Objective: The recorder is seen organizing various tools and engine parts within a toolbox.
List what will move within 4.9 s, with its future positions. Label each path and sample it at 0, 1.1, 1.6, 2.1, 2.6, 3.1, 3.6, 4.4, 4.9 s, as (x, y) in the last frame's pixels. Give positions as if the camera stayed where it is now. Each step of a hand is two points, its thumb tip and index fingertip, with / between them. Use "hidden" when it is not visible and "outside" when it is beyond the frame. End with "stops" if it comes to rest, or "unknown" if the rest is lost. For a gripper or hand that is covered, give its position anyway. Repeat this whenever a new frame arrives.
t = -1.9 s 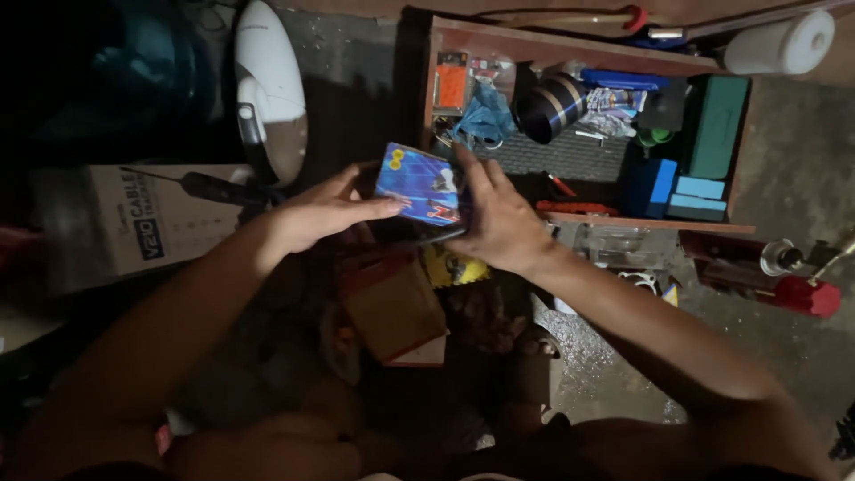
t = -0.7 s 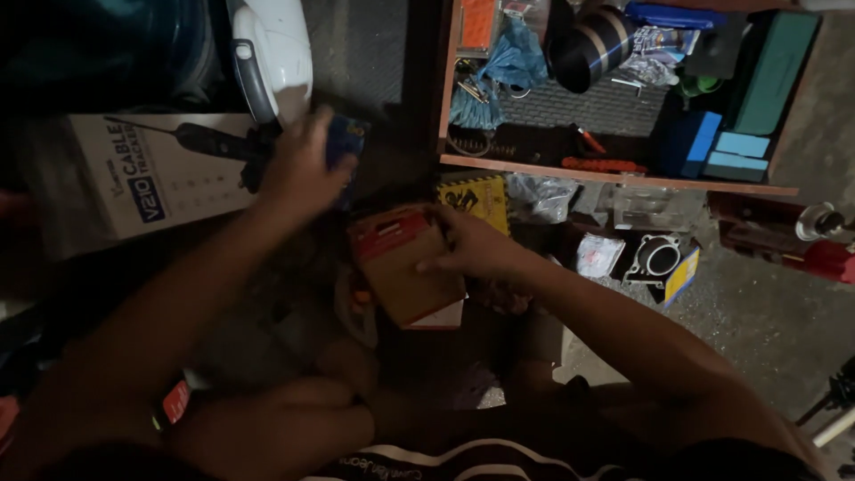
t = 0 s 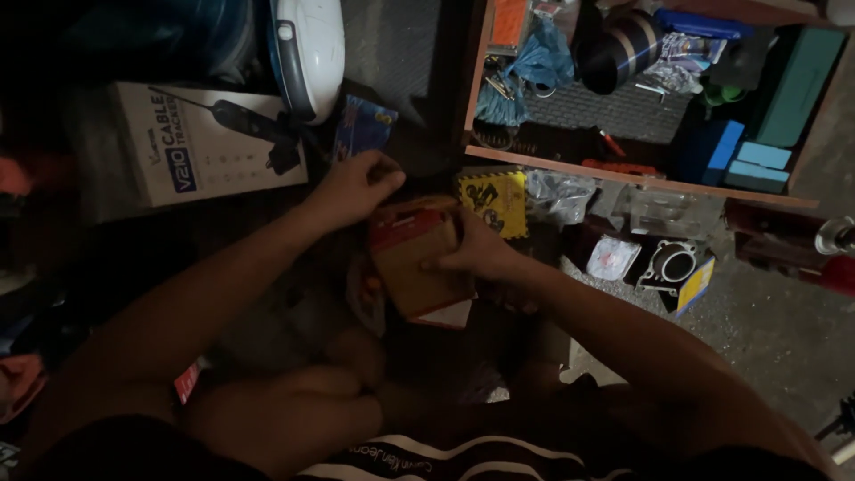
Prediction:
tan cardboard box with red flaps: (421, 262) outside outside outside outside outside outside stops
orange printed box: hidden (418, 245) (418, 245) (418, 245) (418, 245) (418, 245) (431, 270) (427, 215) (442, 37)
left hand: (402, 177)/(395, 171) outside outside outside outside (442, 237)/(435, 200) (447, 256)/(430, 219) (435, 183)/(436, 161) outside
right hand: (427, 268)/(433, 209) outside (421, 37)/outside (422, 22)/outside (432, 28)/outside (486, 221)/(480, 200) (473, 280)/(463, 288) (464, 246)/(473, 248) (469, 82)/(489, 90)

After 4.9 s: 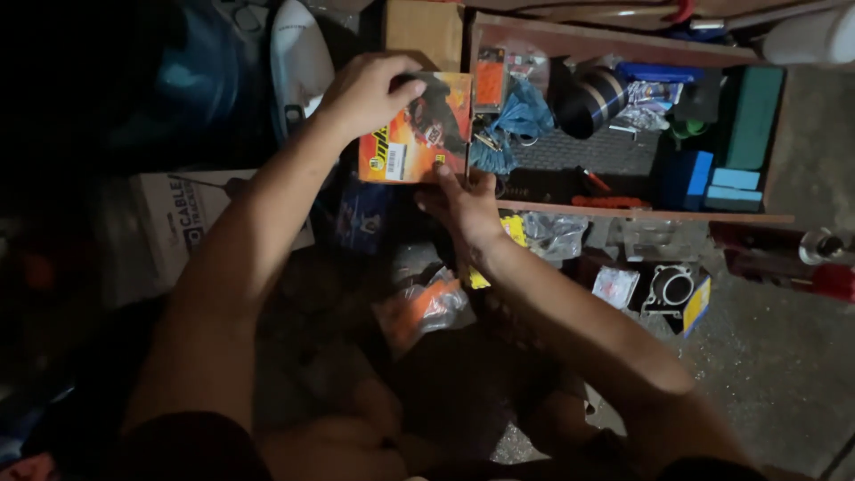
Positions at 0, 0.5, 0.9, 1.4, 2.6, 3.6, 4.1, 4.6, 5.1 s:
blue printed box: (361, 216) (358, 200) (368, 209) (376, 249) (362, 280) stops
tan cardboard box with red flaps: (423, 35) (423, 35) (423, 35) (423, 35) (366, 15) (342, 0) outside outside (418, 35)
orange printed box: (414, 128) (392, 121) (392, 132) (382, 156) (382, 164) (385, 155) (400, 83) (428, 7) hidden
left hand: (423, 86)/(422, 66) (376, 220)/(335, 151) (382, 243)/(324, 167) (372, 308)/(351, 217) (355, 24)/(310, 36) outside outside (291, 6)/outside (377, 1)/outside
right hand: (442, 166)/(461, 167) (410, 202)/(406, 89) (390, 166)/(379, 76) (375, 175)/(364, 112) (417, 49)/(417, 27) (410, 195)/(352, 122) (403, 116)/(389, 69) (421, 94)/(430, 83) (427, 80)/outside

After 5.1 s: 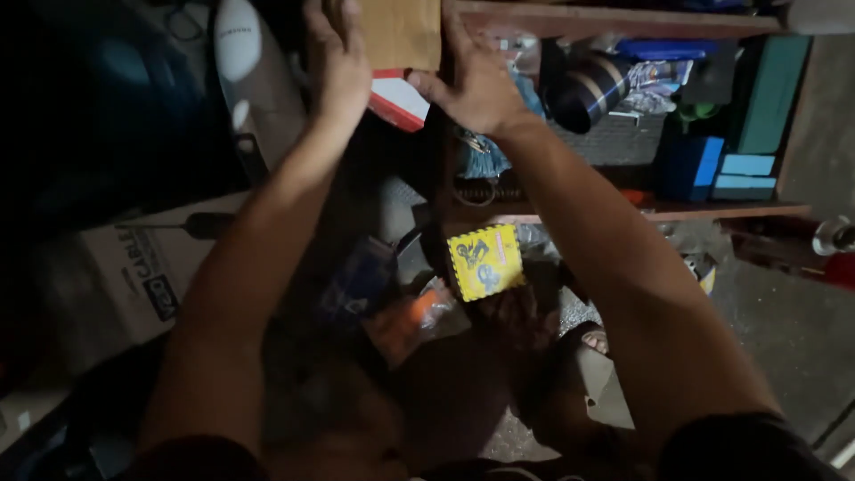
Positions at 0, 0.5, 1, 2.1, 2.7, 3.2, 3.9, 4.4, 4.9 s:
tan cardboard box with red flaps: (398, 40) (413, 70) (407, 80) (399, 89) stops
yellow box with motorcycle print: (485, 262) (485, 262) (487, 289) (396, 163) (398, 165) (401, 178) (408, 160) stops
small brown box with white label: hidden hidden hidden (478, 280) (478, 280) (478, 280) (486, 264) (491, 277) (398, 228)
left hand: (352, 8)/outside (416, 114)/(407, 55) (411, 135)/(420, 74) (384, 204)/(378, 183) (394, 188)/(373, 180) (394, 194)/(367, 176) (483, 268)/(471, 255) (474, 278)/(470, 270) (364, 223)/(357, 208)
right hand: (410, 87)/outside (548, 204)/(546, 191) (498, 332)/(481, 270) (401, 204)/(392, 157) (435, 201)/(429, 169) (445, 229)/(443, 207) (511, 286)/(535, 256) (523, 286)/(525, 273) (463, 292)/(453, 270)

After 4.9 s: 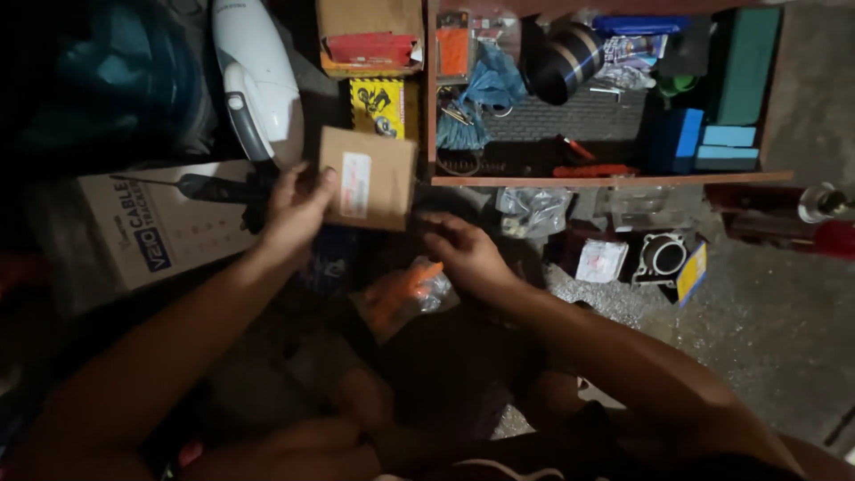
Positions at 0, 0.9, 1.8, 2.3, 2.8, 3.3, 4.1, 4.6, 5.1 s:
blue printed box: (330, 259) (330, 259) (330, 259) (330, 259) (330, 259) (330, 259) (335, 73) outside hidden
small brown box with white label: (367, 179) (383, 128) stops
black box with red round logo: (592, 258) (592, 258) (598, 231) (464, 153) (394, 89) stops
left hand: (330, 170)/(326, 158) (567, 177)/(561, 162) (598, 265)/(629, 205) (461, 204)/(493, 113) (365, 137)/(376, 82) (334, 187)/(300, 139) (346, 24)/outside outside unknown
right hand: (429, 239)/(420, 219) (590, 181)/(579, 165) (667, 195)/(659, 180) (506, 219)/(515, 106) (423, 138)/(430, 62) (438, 138)/(442, 97) (335, 190)/(360, 38) unknown

